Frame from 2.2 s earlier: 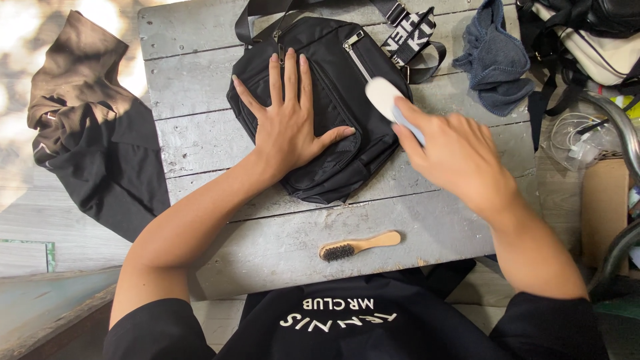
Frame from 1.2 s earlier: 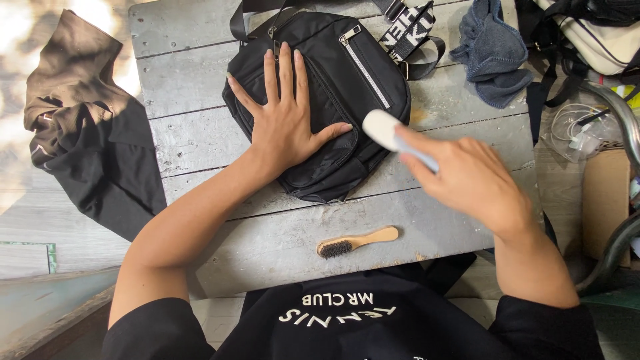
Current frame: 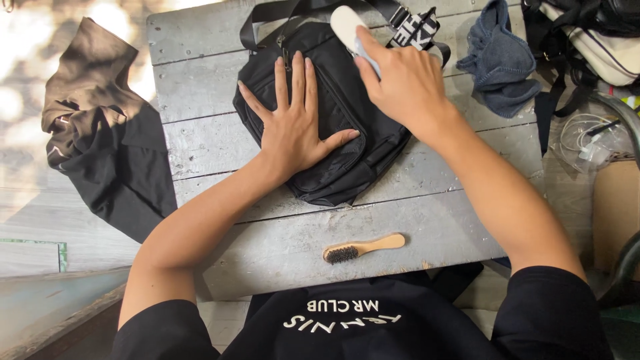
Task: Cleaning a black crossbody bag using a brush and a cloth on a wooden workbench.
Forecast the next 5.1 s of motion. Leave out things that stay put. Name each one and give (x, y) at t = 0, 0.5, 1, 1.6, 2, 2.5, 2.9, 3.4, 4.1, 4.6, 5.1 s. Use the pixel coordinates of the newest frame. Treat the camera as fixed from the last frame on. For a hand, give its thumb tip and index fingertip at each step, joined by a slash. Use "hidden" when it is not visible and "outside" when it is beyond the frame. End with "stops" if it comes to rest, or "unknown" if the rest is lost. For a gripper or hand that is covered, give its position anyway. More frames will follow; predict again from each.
black crossbody bag: (326, 112) (327, 110) (325, 111) (323, 109) (325, 110) (326, 112) (327, 114) (324, 109) (322, 107) (312, 92) (313, 90)
white brush with grey-blue handle: (360, 42) (313, 50) (390, 127) (402, 155) (409, 90) (364, 58) (349, 73) (391, 132) (402, 167) (364, 167) (391, 137)
left hand: (359, 133)/(308, 62) (362, 133)/(305, 57) (362, 133)/(301, 61) (361, 131)/(301, 60) (361, 133)/(303, 62) (360, 135)/(307, 62) (362, 136)/(308, 59) (361, 131)/(301, 59) (360, 130)/(300, 58) (349, 106)/(282, 42) (351, 108)/(284, 41)
right hand: (361, 59)/(360, 27) (316, 64)/(307, 41) (397, 142)/(383, 117) (408, 174)/(394, 140) (408, 112)/(407, 84) (364, 74)/(362, 46) (352, 87)/(345, 62) (397, 148)/(385, 122) (412, 185)/(395, 154) (372, 190)/(359, 163) (398, 157)/(393, 133)

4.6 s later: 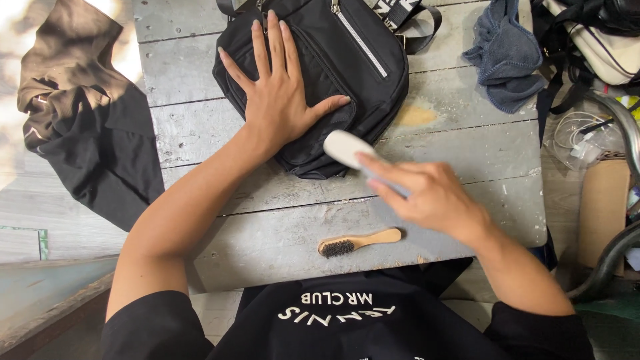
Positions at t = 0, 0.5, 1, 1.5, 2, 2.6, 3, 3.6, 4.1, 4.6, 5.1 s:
black crossbody bag: (312, 80) (314, 79) (313, 78) (313, 79) (314, 79) (315, 81) (311, 78) (324, 69) (371, 81) (366, 68) (328, 34)
white brush with grey-blue handle: (366, 162) (394, 131) (396, 147) (420, 92) (412, 77) (352, 6) (443, 83) (465, 41) (413, 77) (431, 52) (429, 92)
left hand: (351, 98)/(282, 24) (353, 99)/(283, 24) (353, 99)/(286, 25) (352, 100)/(286, 25) (352, 100)/(286, 22) (349, 98)/(285, 24) (344, 87)/(285, 11) (330, 50)/(261, 23) (335, 100)/(327, 87) (357, 146)/(376, 63) (358, 89)/(361, 42)
right hand: (373, 186)/(361, 158) (401, 153)/(396, 127) (401, 166)/(391, 139) (420, 114)/(418, 80) (419, 99)/(414, 64) (352, 25)/outside (446, 108)/(445, 68) (457, 64)/(481, 27) (413, 102)/(423, 68) (427, 76)/(447, 39) (432, 111)/(434, 82)

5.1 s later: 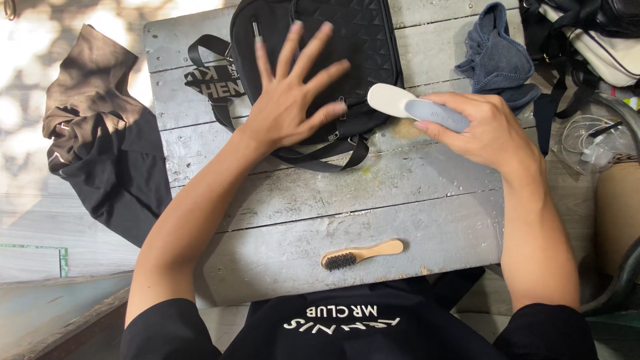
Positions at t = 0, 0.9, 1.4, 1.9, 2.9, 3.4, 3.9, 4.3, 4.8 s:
white brush with grey-blue handle: (417, 108) (425, 96) (406, 114) (404, 110) (351, 137) (363, 138) (427, 86) (369, 134) (378, 118)
left hand: (347, 109)/(350, 65) (324, 102)/(336, 94) (326, 109)/(338, 93) (325, 106)/(338, 92) (318, 104)/(339, 88) (349, 80)/(347, 70) (345, 37)/outside (323, 63)/(286, 11) (320, 71)/(288, 18)
right hand: (421, 126)/(421, 98) (431, 107)/(433, 78) (413, 122)/(404, 102) (407, 120)/(403, 98) (357, 144)/(349, 124) (374, 144)/(366, 123) (430, 98)/(436, 73) (379, 141)/(374, 119) (379, 133)/(377, 111)

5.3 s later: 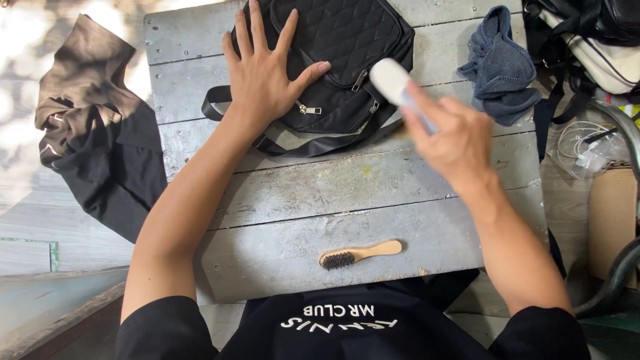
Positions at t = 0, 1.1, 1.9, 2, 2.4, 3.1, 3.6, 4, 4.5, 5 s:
black crossbody bag: (322, 54) (321, 53) (321, 52) (322, 51) (330, 48) (333, 48) (321, 61) (311, 71) (299, 84) (295, 85)
white brush with grey-blue handle: (405, 97) (399, 100) (404, 96) (384, 110) (389, 109) (369, 133) (418, 89) (426, 86) (397, 106) (379, 123)
left hand: (326, 66)/(294, 12) (325, 66)/(293, 12) (326, 65)/(294, 11) (325, 65)/(294, 10) (326, 74)/(296, 22) (322, 53)/(280, 6) unknown
right hand: (397, 115)/(399, 87) (396, 117)/(398, 89) (401, 110)/(408, 83) (375, 128)/(379, 99) (386, 124)/(391, 90) (376, 146)/(373, 122) (415, 105)/(427, 78) (424, 104)/(429, 78) (401, 122)/(403, 93) (380, 144)/(377, 114)

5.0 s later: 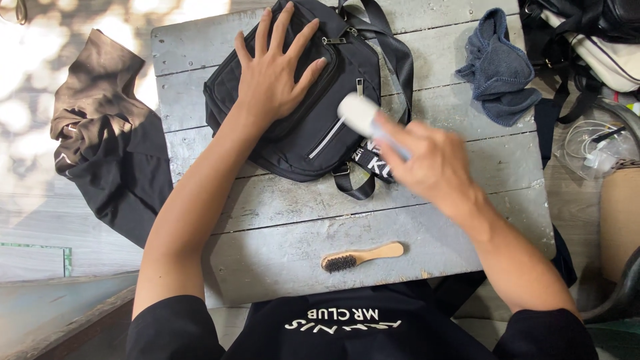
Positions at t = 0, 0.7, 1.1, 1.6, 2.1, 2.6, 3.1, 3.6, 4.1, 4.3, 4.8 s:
white brush with grey-blue handle: (376, 127) (371, 93) (352, 112) (329, 156) (362, 122) (375, 113) (347, 163) (355, 153) (386, 116) (345, 165) (343, 169)
left hand: (324, 61)/(316, 21) (321, 63)/(311, 22) (321, 63)/(312, 21) (323, 62)/(313, 21) (337, 117)/(336, 42) (323, 71)/(335, 43) (325, 70)/(337, 42) (326, 71)/(337, 44) (334, 85)/(338, 43) (335, 84)/(339, 43) (336, 72)/(335, 36)
right hand: (377, 147)/(373, 118) (363, 114)/(363, 91) (347, 128)/(343, 105) (339, 163)/(329, 137) (370, 152)/(352, 140) (377, 134)/(370, 101) (358, 169)/(345, 145) (365, 160)/(350, 136) (389, 133)/(378, 109) (356, 175)/(341, 151) (354, 175)/(340, 151)

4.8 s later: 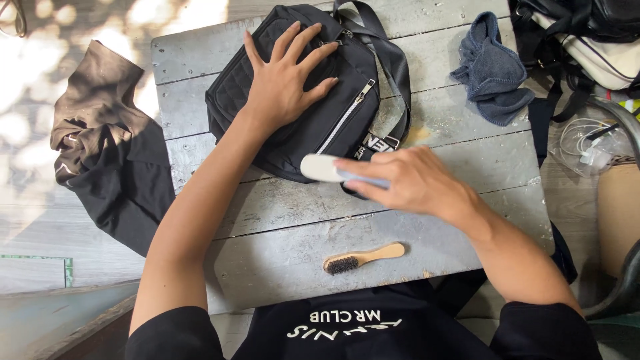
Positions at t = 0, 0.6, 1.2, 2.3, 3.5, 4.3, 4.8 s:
black crossbody bag: (294, 94) (291, 81) (294, 79) (299, 91) (296, 89) (291, 94) (292, 94)
white brush with grey-blue handle: (344, 173) (386, 107) (345, 166) (343, 169) (429, 79) stops
blue-grey cloth: (492, 70) (492, 70) (492, 70) (492, 70) (476, 37) (343, 86) (368, 63)
left hand: (335, 79)/(334, 44) (328, 57)/(319, 25) (330, 60)/(323, 25) (339, 70)/(344, 48) (314, 63)/(335, 48) (296, 76)/(330, 46) (296, 74)/(329, 49)
right hand: (355, 179)/(341, 155) (377, 130)/(373, 102) (353, 171)/(343, 146) (355, 181)/(342, 156) (467, 51)/(487, 32) (333, 96)/(342, 85) (352, 95)/(361, 86)

